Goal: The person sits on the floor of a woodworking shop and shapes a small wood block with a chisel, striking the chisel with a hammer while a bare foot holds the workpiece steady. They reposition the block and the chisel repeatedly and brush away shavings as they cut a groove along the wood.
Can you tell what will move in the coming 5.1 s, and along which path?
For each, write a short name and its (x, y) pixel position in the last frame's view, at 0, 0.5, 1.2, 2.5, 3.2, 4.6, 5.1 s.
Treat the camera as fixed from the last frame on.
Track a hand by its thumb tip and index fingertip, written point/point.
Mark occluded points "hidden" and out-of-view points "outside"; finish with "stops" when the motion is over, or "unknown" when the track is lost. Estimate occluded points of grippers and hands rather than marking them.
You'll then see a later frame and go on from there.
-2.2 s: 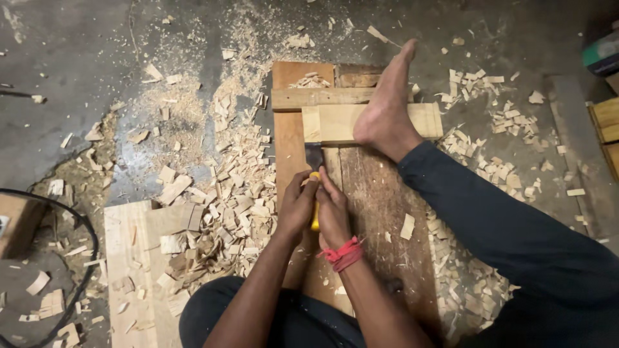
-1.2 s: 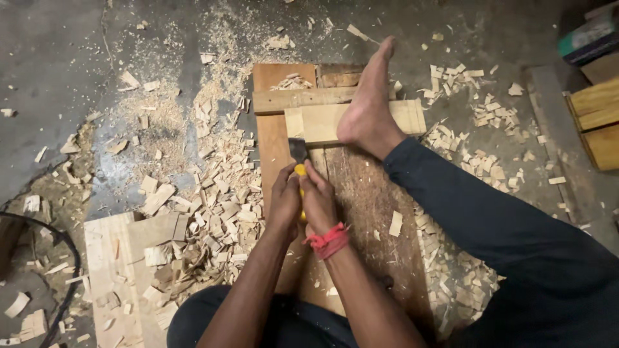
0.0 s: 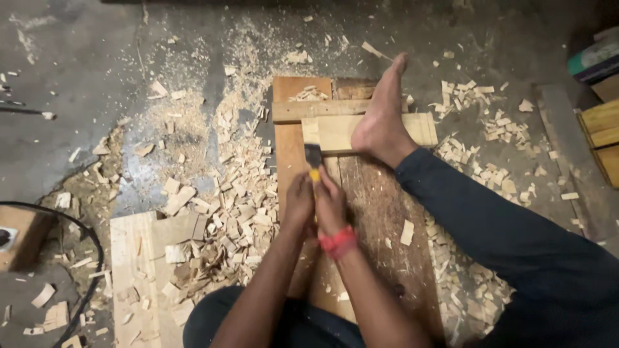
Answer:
yellow-handled chisel: (314, 178) (313, 166) (315, 171) (397, 292) outside (310, 174) (305, 162)
small pale wood block: (355, 132) (355, 132) (355, 132) (362, 135) (378, 202) (351, 131) (351, 131)
left hand: (309, 169)/(313, 162) (310, 158)/(316, 153) (310, 154)/(316, 151) (323, 130)/(308, 135) (366, 224)/(344, 228) (296, 190)/(305, 189) (296, 189)/(294, 182)
right hand: (315, 177)/(318, 160) (321, 153)/(324, 138) (404, 70)/(393, 75) (437, 56)/(398, 65) outside (309, 162)/(311, 145) (304, 156)/(304, 144)

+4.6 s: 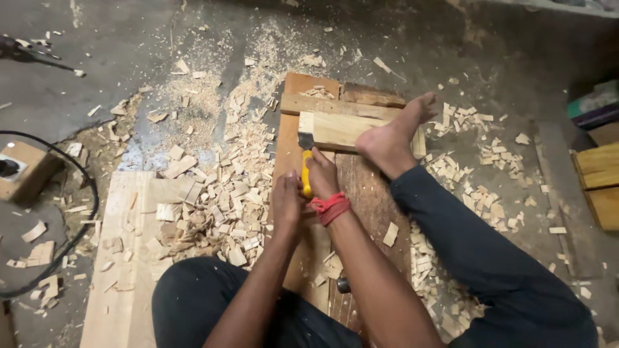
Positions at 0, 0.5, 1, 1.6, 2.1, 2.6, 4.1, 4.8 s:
yellow-handled chisel: (307, 162) (303, 151) (302, 148) (310, 149) (355, 243) outside (375, 304) (390, 311)
small pale wood block: (353, 133) (353, 133) (353, 133) (353, 133) (355, 132) (363, 176) (310, 178) (317, 168)
left hand: (290, 172)/(299, 176) (290, 172)/(290, 168) (289, 170)/(289, 166) (281, 181)/(283, 179) (350, 152)/(341, 110) (363, 235)/(348, 196) (314, 181)/(302, 189) (341, 238)/(310, 212)
right hand: (307, 151)/(312, 138) (304, 146)/(306, 136) (302, 135)/(307, 126) (316, 135)/(311, 136) (378, 141)/(426, 95) (398, 332)/(428, 276) (373, 331)/(380, 295) (387, 341)/(398, 302)

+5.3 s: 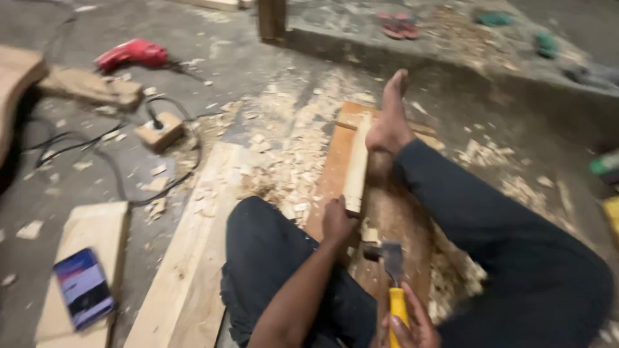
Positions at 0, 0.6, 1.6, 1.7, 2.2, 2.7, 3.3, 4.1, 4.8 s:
yellow-handled chisel: (396, 293) (383, 265) (350, 185) (329, 154) (350, 181) (358, 171) (366, 177) (366, 181) (366, 185)
wooden-handled hammer: (381, 295) (381, 295) (390, 263) (392, 269) (388, 282) (417, 289) (502, 182) (391, 191) (397, 184)
small pale wood block: (358, 164) (357, 184) (367, 153) stops
left hand: (358, 216)/(345, 193) (357, 220)/(345, 201) (365, 203)/(362, 180) (353, 166)/(349, 162) (369, 189)/(361, 187) (373, 181)/(367, 179) (383, 186)/(373, 185) (380, 193)/(376, 184) (377, 201)/(375, 186)
right hand: (393, 321)/(405, 290) (365, 225)/(370, 198) (345, 162)/(343, 137) (345, 162)/(342, 136) (364, 219)/(367, 190) (410, 296)/(421, 267) (451, 189)/(451, 172) (407, 210)/(408, 196) (413, 212)/(415, 197)

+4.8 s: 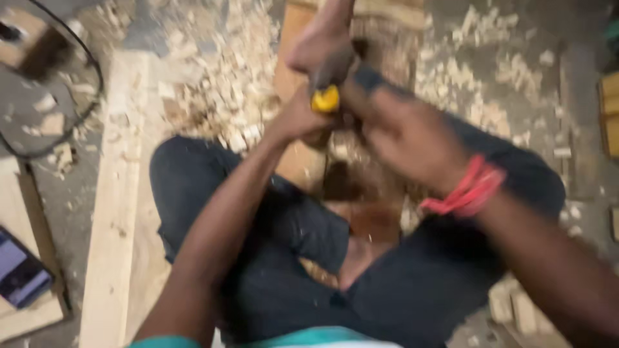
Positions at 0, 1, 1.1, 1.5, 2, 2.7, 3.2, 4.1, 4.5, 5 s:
yellow-handled chisel: (325, 100) (310, 110) (313, 111) (321, 124) (278, 78) (301, 91) (308, 84) (319, 88) (318, 93) (318, 96)
wooden-handled hammer: (363, 104) (393, 209) (383, 222) (366, 234) (364, 235) (367, 247) (366, 241) (381, 80) (465, 65) (440, 67)
left hand: (340, 120)/(337, 100) (334, 116)/(315, 112) (338, 119)/(318, 115) (342, 134)/(330, 122) (301, 95)/(297, 91) (323, 107)/(315, 97) (330, 102)/(323, 89) (337, 106)/(331, 86) (336, 110)/(328, 103) (336, 114)/(328, 103)
right hand: (384, 137)/(387, 116) (381, 223)/(385, 208) (374, 236)/(376, 221) (359, 249)/(360, 237) (356, 249)/(353, 236) (354, 252)/(352, 239) (355, 250)/(351, 235) (382, 96)/(394, 69) (370, 105)/(372, 77) (377, 87)/(375, 64)

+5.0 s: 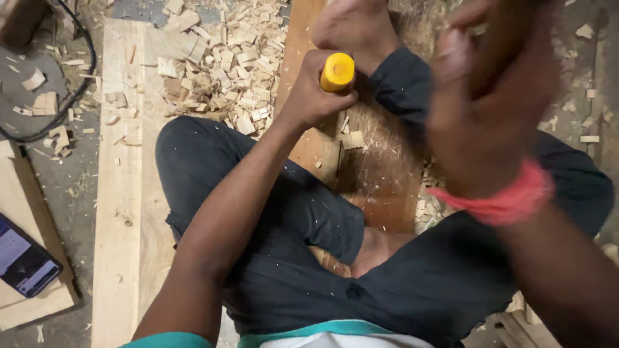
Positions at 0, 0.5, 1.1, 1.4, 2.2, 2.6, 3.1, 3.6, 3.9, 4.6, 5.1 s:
yellow-handled chisel: (336, 75) (338, 81) (315, 64) (324, 70) (331, 69) (336, 79) (336, 75) (332, 77) (330, 94) (335, 82) (325, 80)
wooden-handled hammer: (503, 48) (468, 64) (516, 53) (476, 90) (424, 60) (370, 85) (394, 67) (401, 69) (358, 99) (407, 93) (383, 89)
left hand: (355, 96)/(347, 83) (355, 101)/(351, 89) (335, 80)/(326, 74) (348, 89)/(338, 82) (352, 89)/(343, 79) (352, 95)/(344, 78) (353, 95)/(350, 78) (353, 98)/(347, 87) (346, 102)/(347, 87) (349, 100)/(343, 85) (344, 98)/(338, 89)
right hand: (419, 72)/(418, 43) (402, 99)/(406, 79) (452, 61)/(460, 49) (429, 88)/(444, 75) (414, 93)/(421, 65) (390, 110)/(390, 85) (407, 98)/(402, 69) (405, 97)/(406, 69) (371, 119)/(374, 96) (394, 108)/(401, 90) (378, 108)/(385, 86)

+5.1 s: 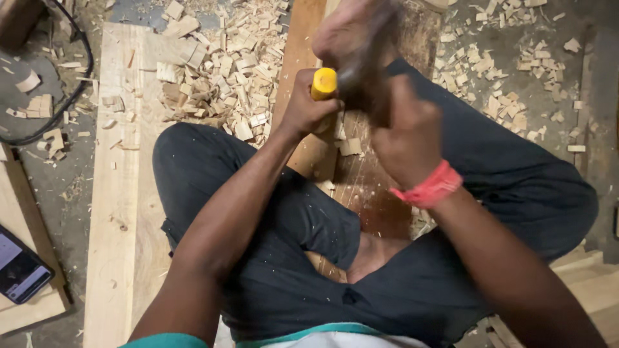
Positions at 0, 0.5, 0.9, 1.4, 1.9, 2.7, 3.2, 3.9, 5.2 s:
yellow-handled chisel: (323, 86) (327, 91) (329, 95) (308, 81) (283, 65) (284, 54) (287, 58) (308, 51) (391, 84)
wooden-handled hammer: (379, 97) (351, 108) (355, 101) (346, 113) (375, 225) (369, 197) (366, 180) stops
small pale wood block: (327, 124) (327, 124) (327, 124) (327, 124) (327, 124) (339, 63) (334, 52) (351, 39) (353, 70)
left hand: (341, 104)/(335, 96) (338, 106)/(337, 98) (339, 108)/(335, 103) (333, 111)/(328, 107) (299, 72)/(284, 57) (301, 62)/(287, 52) (306, 64)/(291, 57) (346, 67)/(329, 46) (418, 113)/(405, 97)
right hand: (375, 115)/(382, 94) (360, 125)/(365, 105) (367, 111)/(376, 98) (358, 134)/(365, 117) (360, 209)/(365, 192) (329, 126)/(340, 114) (321, 121)/(334, 114) (314, 122)/(332, 110) (346, 127)/(365, 96)

